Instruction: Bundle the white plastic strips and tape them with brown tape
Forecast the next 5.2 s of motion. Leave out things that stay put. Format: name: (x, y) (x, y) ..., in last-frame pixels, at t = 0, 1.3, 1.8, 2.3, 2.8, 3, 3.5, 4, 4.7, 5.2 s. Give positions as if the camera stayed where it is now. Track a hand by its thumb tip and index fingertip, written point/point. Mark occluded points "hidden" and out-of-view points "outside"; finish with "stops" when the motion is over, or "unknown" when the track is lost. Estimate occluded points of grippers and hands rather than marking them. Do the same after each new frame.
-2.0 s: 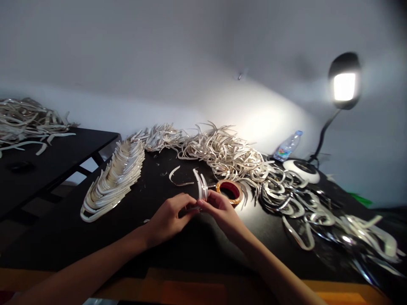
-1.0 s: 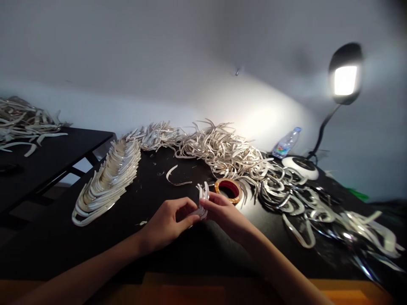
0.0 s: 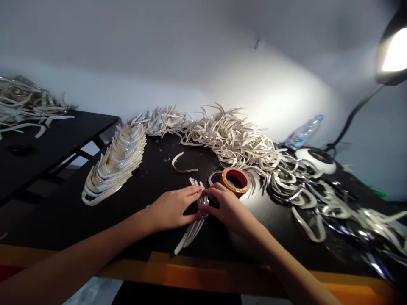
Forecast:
brown tape roll: (235, 180) (235, 180) (235, 180) (235, 180) (233, 182) (234, 184) (216, 189) stops
bundle of white plastic strips: (196, 217) (197, 211) (196, 211) (195, 211) (200, 209) (203, 213) (210, 208) stops
left hand: (200, 217)/(206, 194) (202, 209)/(197, 191) (199, 208)/(205, 197) (196, 218)/(204, 197) (201, 218)/(207, 196) (204, 222)/(212, 202) (202, 224)/(217, 217) (209, 242)/(223, 218) (211, 263)/(225, 227) (212, 269)/(227, 228)
right hand: (201, 209)/(200, 196) (200, 209)/(200, 185) (198, 208)/(201, 186) (204, 213)/(203, 189) (234, 171)/(240, 170) (238, 173)/(242, 176) (215, 187)/(205, 176) (210, 188)/(202, 178) (215, 188)/(207, 178) (212, 186)/(206, 177)

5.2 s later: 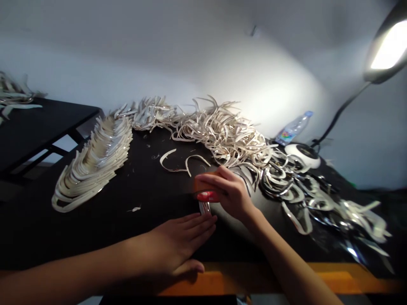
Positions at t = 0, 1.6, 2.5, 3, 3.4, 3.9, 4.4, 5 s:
brown tape roll: (208, 190) (208, 193) (198, 198) (184, 209) (198, 192) (197, 196) (209, 175) (202, 183)
bundle of white plastic strips: (205, 208) hidden (189, 211) (188, 174) (188, 208) (192, 209) (195, 194) (189, 174)
right hand: (206, 185)/(199, 175) (216, 186)/(204, 178) (195, 196)/(183, 189) (186, 207)/(174, 202) (201, 189)/(190, 183) (193, 192)/(184, 186) (210, 173)/(201, 165) (206, 177)/(198, 168)

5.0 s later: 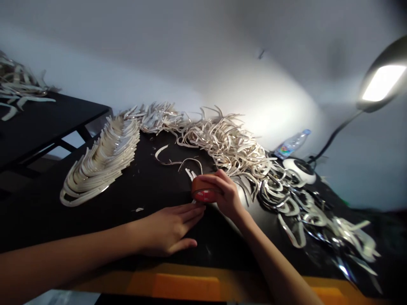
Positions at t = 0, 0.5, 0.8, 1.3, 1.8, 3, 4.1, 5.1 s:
brown tape roll: (205, 190) (204, 188) (226, 174) (205, 190) (209, 183) (234, 206) (242, 203) (242, 203)
bundle of white plastic strips: (193, 180) (204, 214) (204, 200) (204, 221) (206, 214) (189, 178) (186, 202) (89, 222)
left hand: (197, 246)/(207, 215) (197, 242)/(211, 215) (196, 245)/(210, 215) (198, 248)/(214, 214) (195, 241)/(215, 219) (187, 188)/(187, 183) (187, 205)/(183, 203) (127, 197)/(142, 185)
right hand: (210, 185)/(203, 175) (201, 187)/(196, 177) (225, 175)/(220, 165) (205, 186)/(199, 178) (206, 180)/(200, 172) (232, 187)/(216, 177) (190, 205)/(190, 206) (197, 190)/(199, 176)

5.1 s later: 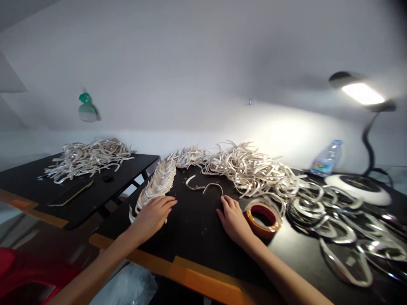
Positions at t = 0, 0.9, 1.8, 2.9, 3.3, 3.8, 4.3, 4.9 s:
bundle of white plastic strips: hidden (210, 205) (221, 198) (212, 198) (210, 198) (211, 199) (205, 191) (214, 192)
left hand: (169, 209)/(177, 202) (210, 189)/(212, 195) (222, 212)/(220, 211) (215, 198)/(214, 203) (213, 195)/(213, 199) (212, 194)/(214, 199) (206, 189)/(210, 191) (215, 204)/(216, 207)
right hand: (219, 209)/(220, 197) (232, 191)/(224, 195) (216, 203)/(219, 208) (272, 196)/(267, 194) (260, 181)/(265, 183) (271, 174)/(276, 182) (220, 202)/(229, 208) (217, 206)/(219, 206)

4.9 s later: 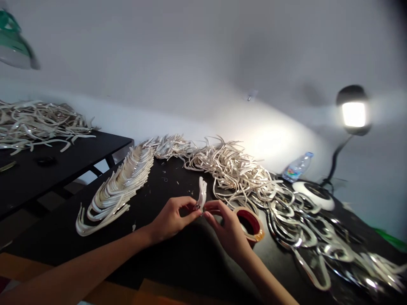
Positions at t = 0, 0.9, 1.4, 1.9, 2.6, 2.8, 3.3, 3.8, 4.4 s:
bundle of white plastic strips: (202, 197) (198, 192) (196, 191) (197, 199) (192, 211) (191, 212) (188, 217) (193, 226) (201, 227)
left hand: (202, 212)/(201, 214) (199, 205)/(197, 207) (200, 203)/(196, 204) (201, 200)/(198, 204) (196, 200)/(195, 197) (195, 202)/(194, 198) (193, 199)/(190, 193) (193, 218)/(196, 211) (195, 222)/(206, 213)
right hand: (205, 213)/(205, 213) (220, 211)/(215, 200) (235, 201)/(232, 205) (222, 204)/(216, 198) (197, 218)/(195, 228) (197, 216)/(199, 224) (199, 224)/(192, 217) (205, 230)/(197, 226) (210, 228)/(204, 218)

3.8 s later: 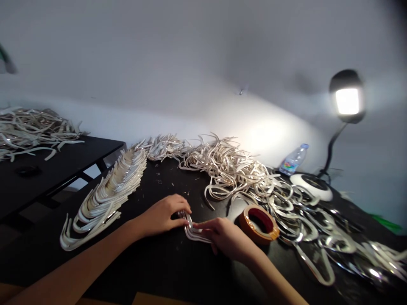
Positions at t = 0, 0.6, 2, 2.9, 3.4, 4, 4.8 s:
brown tape roll: (259, 224) (259, 224) (259, 224) (259, 224) (257, 222) (228, 201) (206, 212)
bundle of white plastic strips: (189, 228) (198, 229) (199, 223) (198, 217) (201, 216) (197, 218) (182, 221)
left hand: (188, 220)/(192, 212) (191, 224)/(203, 214) (194, 224)/(198, 224) (195, 229)/(199, 224) (198, 234)/(202, 226) (205, 250)/(207, 225) (202, 250)/(202, 231)
right hand: (202, 232)/(194, 227) (207, 229)/(201, 218) (206, 222)/(199, 221) (208, 230)/(201, 216) (257, 213)/(263, 214) (233, 200)/(232, 184) (207, 216)/(201, 199)

